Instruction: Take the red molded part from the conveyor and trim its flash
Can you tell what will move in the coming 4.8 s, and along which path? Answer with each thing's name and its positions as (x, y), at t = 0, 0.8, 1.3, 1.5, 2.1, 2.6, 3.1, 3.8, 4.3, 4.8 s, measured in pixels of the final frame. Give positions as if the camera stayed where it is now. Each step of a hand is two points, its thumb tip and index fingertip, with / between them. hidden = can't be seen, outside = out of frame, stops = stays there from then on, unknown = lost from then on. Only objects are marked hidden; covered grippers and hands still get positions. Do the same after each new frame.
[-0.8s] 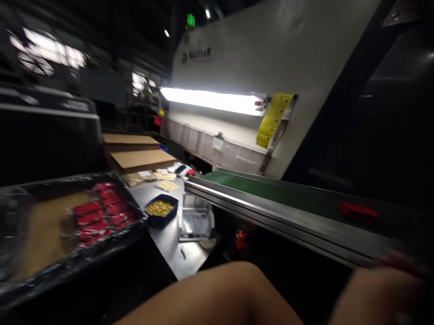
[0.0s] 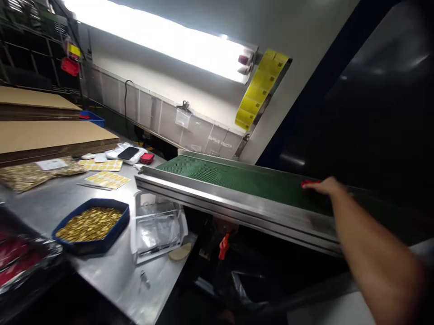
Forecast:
red and black molded case: (266, 226) outside (80, 321) (104, 322) outside outside outside outside (102, 323) outside
beige scraper tool: (180, 252) (180, 254) (186, 275) outside (142, 314) (161, 308) outside (172, 266) (157, 262) (157, 262)

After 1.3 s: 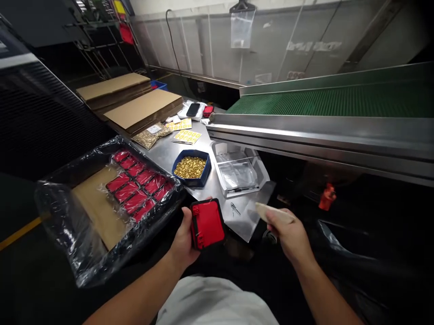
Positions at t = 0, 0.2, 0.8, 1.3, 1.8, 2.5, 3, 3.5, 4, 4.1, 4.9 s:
red and black molded case: (207, 224) (221, 229) (229, 234) (229, 235) (233, 250) (234, 258) (222, 231) (221, 241) (211, 241) (210, 241) (225, 257)
beige scraper tool: (274, 214) (249, 243) (250, 234) (268, 236) (260, 254) (255, 204) (247, 199) stops
metal nail clipper: (235, 209) (235, 209) (235, 209) (235, 209) (235, 209) (235, 209) (235, 209) (235, 209) (235, 209) (235, 210) (260, 233)
left hand: (189, 206)/(210, 200) (207, 206)/(223, 204) (221, 208)/(234, 207) (218, 206)/(240, 216) (227, 214)/(249, 227) (216, 217)/(251, 241) (225, 256)/(223, 206) (227, 296)/(219, 210) (221, 290)/(212, 215) (220, 285)/(211, 215) (231, 290)/(233, 230)
right hand: (269, 212)/(272, 214) (243, 244)/(246, 231) (243, 241)/(244, 238) (255, 235)/(257, 227) (243, 257)/(240, 248) (253, 201)/(262, 199) (240, 222)/(236, 209) (239, 232)/(234, 217) (232, 215)/(239, 206) (233, 213)/(237, 208) (265, 239)/(266, 222)

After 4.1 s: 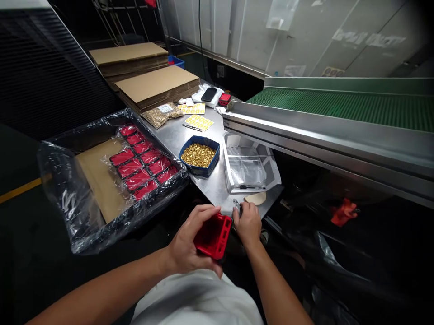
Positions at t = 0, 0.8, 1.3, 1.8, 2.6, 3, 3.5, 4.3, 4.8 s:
red and black molded case: (214, 237) (228, 257) (227, 257) (228, 262) (231, 262) (226, 260) (229, 260) (226, 240) (226, 240)
metal nail clipper: (237, 207) (270, 238) (270, 250) (278, 250) (271, 259) (267, 256) (266, 255) (258, 261) (255, 259)
left hand: (221, 285)/(218, 210) (231, 292)/(244, 231) (228, 291)/(248, 234) (223, 297)/(251, 240) (219, 287)/(254, 241) (219, 286)/(252, 238) (220, 287)/(252, 239) (247, 267)/(237, 224) (248, 267)/(237, 225)
right hand: (235, 210)/(240, 206) (276, 246)/(278, 228) (275, 259)/(279, 245) (283, 257)/(289, 243) (274, 270)/(278, 251) (272, 268)/(274, 251) (270, 265)/(271, 250) (262, 273)/(271, 260) (260, 270)/(265, 258)

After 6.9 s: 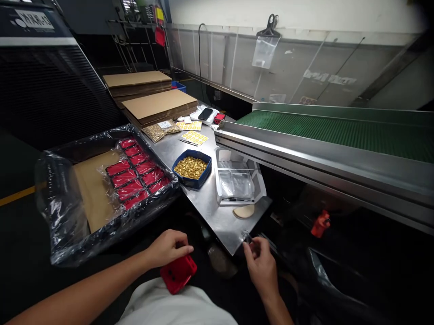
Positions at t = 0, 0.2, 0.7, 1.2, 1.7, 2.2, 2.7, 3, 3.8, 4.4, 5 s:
red and black molded case: (179, 273) (180, 266) (195, 256) (198, 280) (200, 279) (203, 283) (205, 292) (207, 289) (224, 272) (227, 268) (225, 288)
metal nail clipper: (249, 240) (251, 249) (238, 253) (193, 249) (192, 247) (195, 248) (190, 249) (195, 245) (232, 238) (241, 237) (235, 242)
left hand: (194, 248)/(185, 254) (190, 238)/(175, 247) (196, 219)/(209, 235) (196, 219)/(219, 241) (200, 218)/(221, 239) (201, 216)/(224, 243) (203, 221)/(224, 248) (203, 220)/(226, 250) (216, 248)/(224, 241) (232, 301)/(223, 254) (238, 284)/(215, 277)
right hand: (248, 248)/(254, 244) (246, 253)/(251, 248) (235, 255)/(237, 248) (206, 262)/(204, 253) (207, 264)/(204, 257) (216, 268)/(212, 255) (219, 269)/(208, 248) (231, 269)/(223, 248) (252, 242)/(240, 242) (256, 242)/(243, 244) (246, 244)/(235, 250)

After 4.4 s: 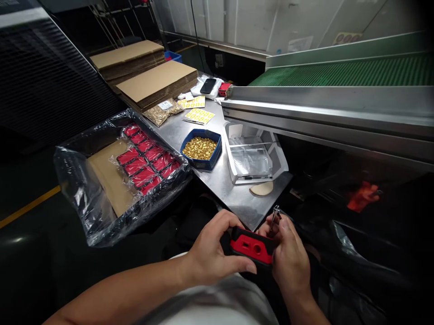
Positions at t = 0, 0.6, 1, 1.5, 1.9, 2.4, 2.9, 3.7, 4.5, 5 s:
red and black molded case: (252, 246) (252, 265) (254, 258) (252, 259) (254, 261) (256, 249) (255, 254) (217, 234) (227, 208) (266, 207)
metal nail clipper: (275, 219) (268, 226) (266, 223) (263, 219) (271, 219) (294, 214) (308, 214) (231, 204) (238, 198) hidden
left hand: (264, 280)/(247, 233) (267, 262)/(240, 254) (252, 240)/(249, 257) (262, 255)/(240, 256) (256, 254)/(245, 261) (243, 251)/(246, 261) (240, 221)/(242, 236) (224, 256)/(226, 205) (225, 204)/(223, 185) unknown
right hand: (283, 219)/(266, 221) (271, 222)/(258, 228) (269, 217)/(257, 225) (262, 215)/(254, 228) (264, 211)/(256, 224) (289, 209)/(273, 211) (298, 217)/(279, 217) (242, 208)/(244, 200) (343, 209)/(328, 207) unknown

